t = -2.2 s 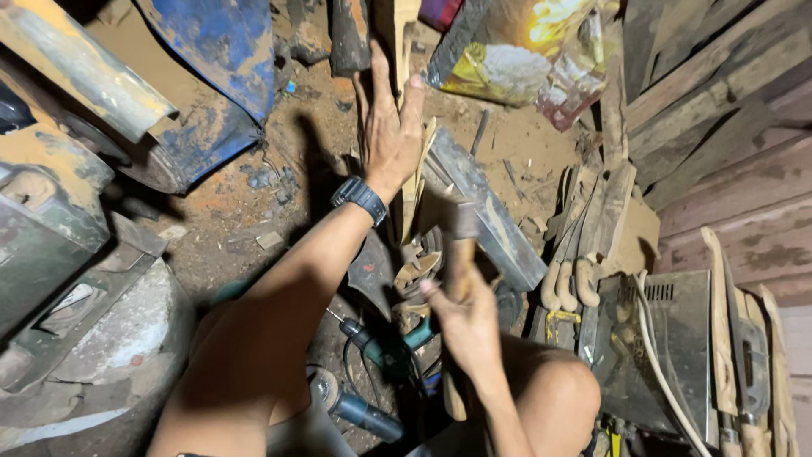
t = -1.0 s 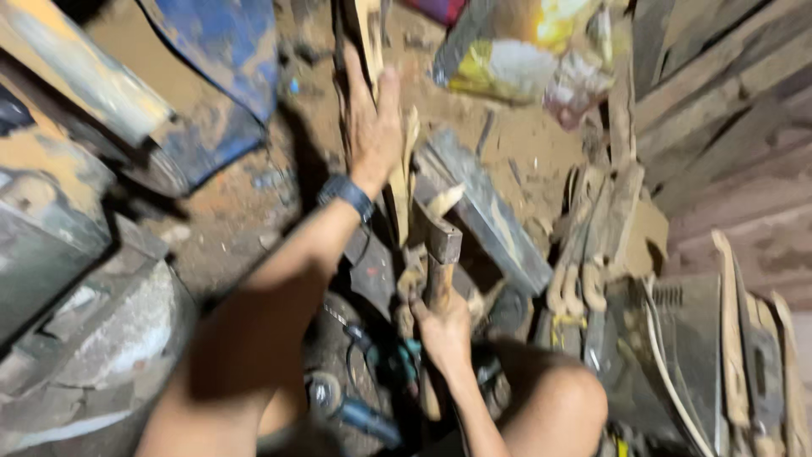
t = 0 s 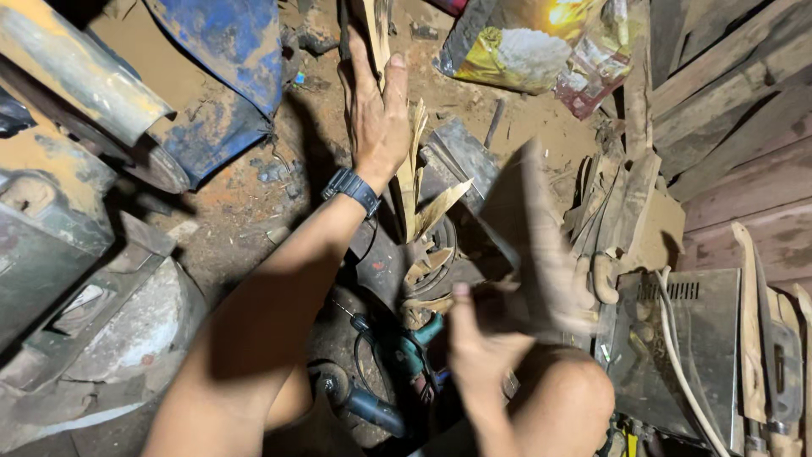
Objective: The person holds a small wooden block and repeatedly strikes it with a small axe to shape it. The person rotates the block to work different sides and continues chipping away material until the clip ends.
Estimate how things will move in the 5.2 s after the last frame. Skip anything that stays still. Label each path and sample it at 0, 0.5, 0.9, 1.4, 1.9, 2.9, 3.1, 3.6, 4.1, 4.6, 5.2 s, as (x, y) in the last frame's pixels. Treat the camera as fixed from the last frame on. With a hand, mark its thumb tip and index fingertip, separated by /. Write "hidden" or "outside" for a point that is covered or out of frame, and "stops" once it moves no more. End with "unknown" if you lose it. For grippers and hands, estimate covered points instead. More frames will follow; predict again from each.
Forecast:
small axe with wooden handle: (523, 289) (535, 267) (437, 275) (463, 276) (458, 276) (522, 286) (633, 352) (478, 269) (583, 284) (461, 267) (559, 319)
long pale wooden block: (398, 112) (390, 109) (396, 103) (401, 98) (399, 102) (429, 110) (426, 112) (422, 112) (412, 112) (416, 115) (369, 136)
left hand: (393, 59)/(346, 29) (386, 55)/(338, 25) (397, 59)/(348, 26) (412, 72)/(374, 35) (420, 19)/outside (468, 49)/outside (458, 44)/outside (449, 54)/outside (427, 50)/outside (423, 82)/(380, 25) (348, 40)/(315, 39)
right hand: (457, 287)/(466, 294) (465, 284)/(475, 301) (417, 300)/(421, 295) (422, 302)/(429, 302) (424, 301)/(431, 305) (472, 310)/(486, 306) (474, 277)/(491, 278) (441, 300)/(455, 300) (482, 303)/(495, 319) (425, 290)/(437, 287) (494, 329)/(522, 314)

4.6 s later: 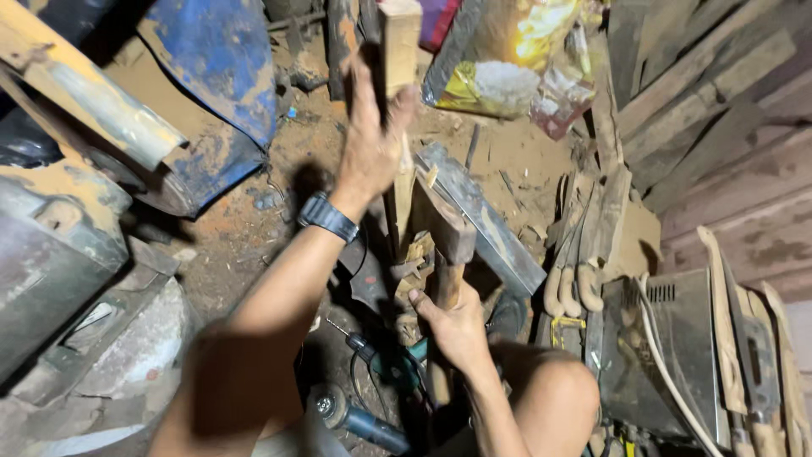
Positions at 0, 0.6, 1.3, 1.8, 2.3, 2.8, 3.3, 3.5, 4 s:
small axe with wooden handle: (449, 273) (539, 314) (486, 300) (508, 297) (474, 210) (476, 151) (474, 258) (467, 259) (476, 275)
long pale wooden block: (400, 133) (359, 155) (369, 165) (371, 247) (357, 246) (395, 198) (374, 150) (393, 142) (409, 147)
left hand: (404, 104)/(364, 57) (336, 71)/(306, 70) (377, 106)/(360, 100) (389, 155)/(408, 180) (385, 201)/(405, 192) (384, 169)/(422, 148) (294, 33)/(360, 81) (333, 33)/(392, 67) (393, 27)/(417, 64)
right hand: (416, 295)/(427, 293) (480, 326)/(506, 312) (451, 315)/(476, 285) (462, 319)/(479, 299) (426, 221)/(447, 218) (431, 161)/(446, 162) (435, 278)/(469, 243) (431, 281)/(457, 240) (437, 292)/(461, 262)

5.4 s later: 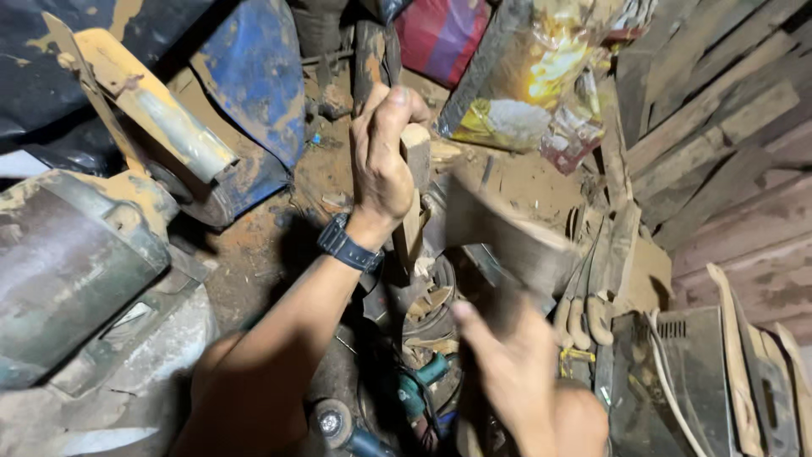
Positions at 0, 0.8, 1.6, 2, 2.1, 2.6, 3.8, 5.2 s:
small axe with wooden handle: (507, 279) (620, 358) (478, 281) (460, 295) (458, 293) (484, 300) (477, 297) (566, 305)
long pale wooden block: (412, 190) (426, 194) (427, 191) (446, 189) (445, 192) (442, 185) stops
left hand: (390, 94)/(417, 120) (406, 107)/(426, 137) (413, 109)/(435, 144) (433, 121)/(450, 147) (436, 116)/(454, 144) (430, 103)/(447, 137) (425, 107)/(446, 139) (431, 105)/(451, 128)
right hand: (472, 321)/(485, 314) (508, 315)/(516, 305) (455, 317)/(466, 304) (437, 324)/(451, 314) (436, 323)/(444, 310) (446, 310)/(456, 305) (440, 312)/(446, 305) (485, 333)/(502, 326)

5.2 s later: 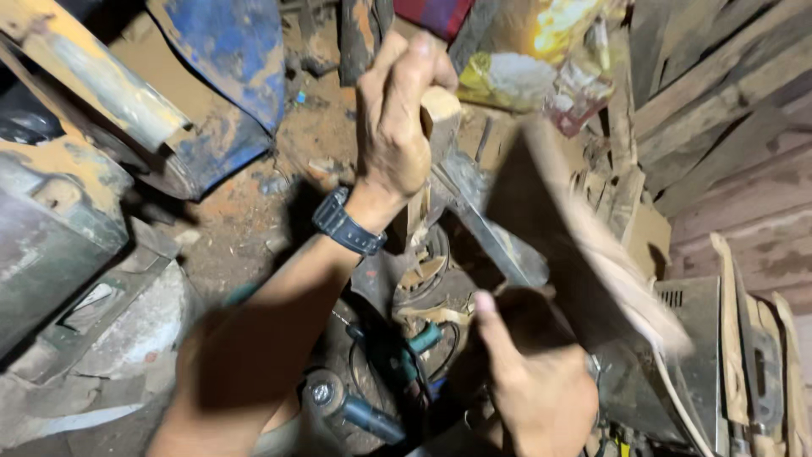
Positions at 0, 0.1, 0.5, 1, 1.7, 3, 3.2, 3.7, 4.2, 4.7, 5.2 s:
small axe with wooden handle: (565, 289) (584, 342) (615, 346) (662, 358) (467, 265) (468, 266) (465, 266) (478, 275) (478, 269) (479, 263) (462, 271)
long pale wooden block: (428, 155) (431, 162) (428, 162) (412, 172) (399, 155) (421, 153) (422, 152) (436, 172) (441, 174) (461, 167) (448, 167)
thin split-off strip of wood: (455, 129) (455, 129) (455, 129) (455, 129) (455, 129) (455, 129) (455, 129) (514, 65) outside hidden hidden
left hand: (411, 60)/(438, 89) (414, 61)/(441, 88) (406, 66)/(435, 97) (391, 70)/(421, 107) (380, 53)/(415, 99) (417, 74)/(429, 75) (399, 53)/(433, 97) (451, 42)/(452, 92) (508, 86)/(513, 56) (541, 107)/(518, 110) (500, 94)/(468, 118)
right hand: (475, 319)/(494, 311) (472, 302)/(495, 299) (484, 323)/(502, 322) (496, 310)/(509, 312) (423, 274)/(432, 273) (429, 274)/(439, 263) (432, 272)/(446, 251) (442, 286)/(455, 268) (443, 285)/(460, 263) (442, 272)/(460, 251) (431, 272)/(446, 259)

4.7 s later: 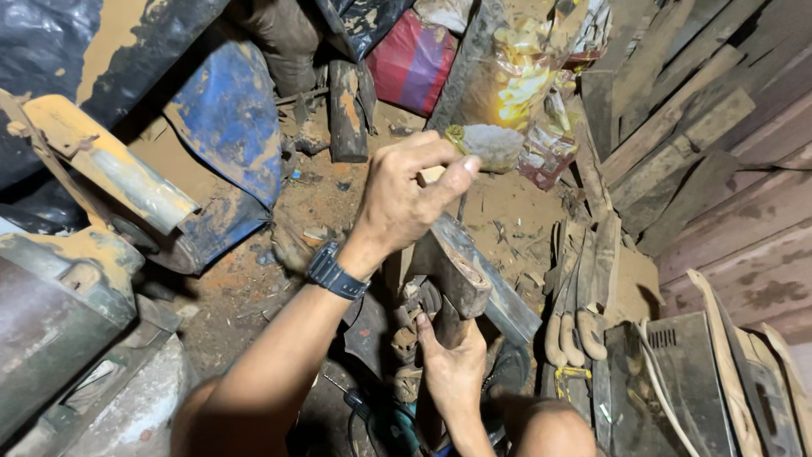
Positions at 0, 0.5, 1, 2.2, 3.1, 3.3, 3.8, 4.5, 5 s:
small axe with wooden handle: (454, 305) (440, 314) (424, 305) (443, 312) (459, 326) (447, 315) (449, 320) (573, 334) (539, 319)
long pale wooden block: (416, 222) (404, 224) (396, 229) (377, 240) (395, 230) (388, 223) stops
left hand: (473, 169)/(459, 171) (436, 162)/(417, 182) (435, 160)/(422, 185) (405, 167)/(386, 192) (425, 159)/(411, 180) (414, 159)/(403, 185) (424, 160)/(409, 184) (420, 153)/(412, 181) (402, 131)/(395, 168)
right hand: (420, 317)/(436, 296) (411, 318)/(425, 304) (416, 335)/(432, 322) (416, 344)/(428, 331) (426, 345)/(438, 345) (420, 342)/(433, 339) (418, 342)/(435, 352) (474, 339)/(491, 325) (465, 357)/(465, 330)

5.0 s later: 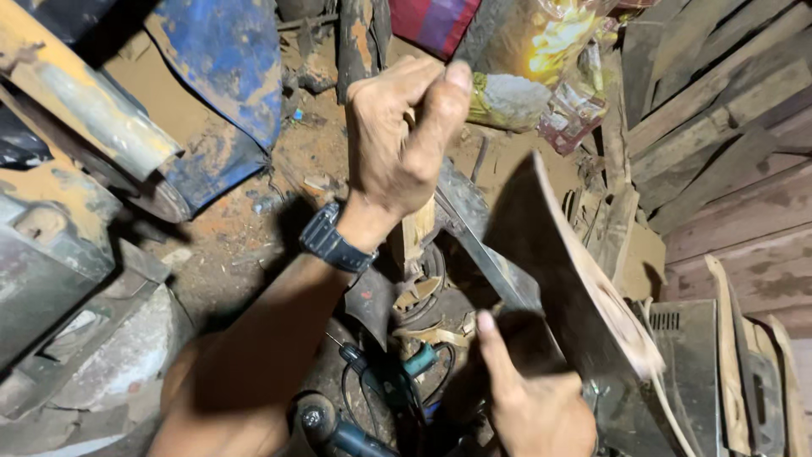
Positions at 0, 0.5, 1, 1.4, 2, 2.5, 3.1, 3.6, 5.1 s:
small axe with wooden handle: (571, 317) (595, 329) (570, 315) (567, 308) (524, 298) (532, 315) (454, 295) (452, 278) (492, 307)
long pale wooden block: (415, 201) (418, 199) (419, 202) (416, 196) (375, 174) (382, 174) (390, 192) (386, 180) (405, 225)
left hand: (455, 83)/(434, 129) (458, 71)/(439, 117) (469, 78)/(442, 118) (468, 74)/(448, 116) (359, 26)/(377, 75) (386, 13)/(397, 79) (425, 29)/(416, 93) (428, 22)/(422, 85) (446, 128)/(437, 151)
right hand: (481, 346)/(486, 320) (468, 355)/(469, 335) (468, 338)/(480, 337) (447, 327)/(464, 343) (472, 321)/(476, 324) (459, 342)/(474, 321) (424, 322)/(447, 326) (422, 308)/(441, 307) (430, 315)/(455, 313)

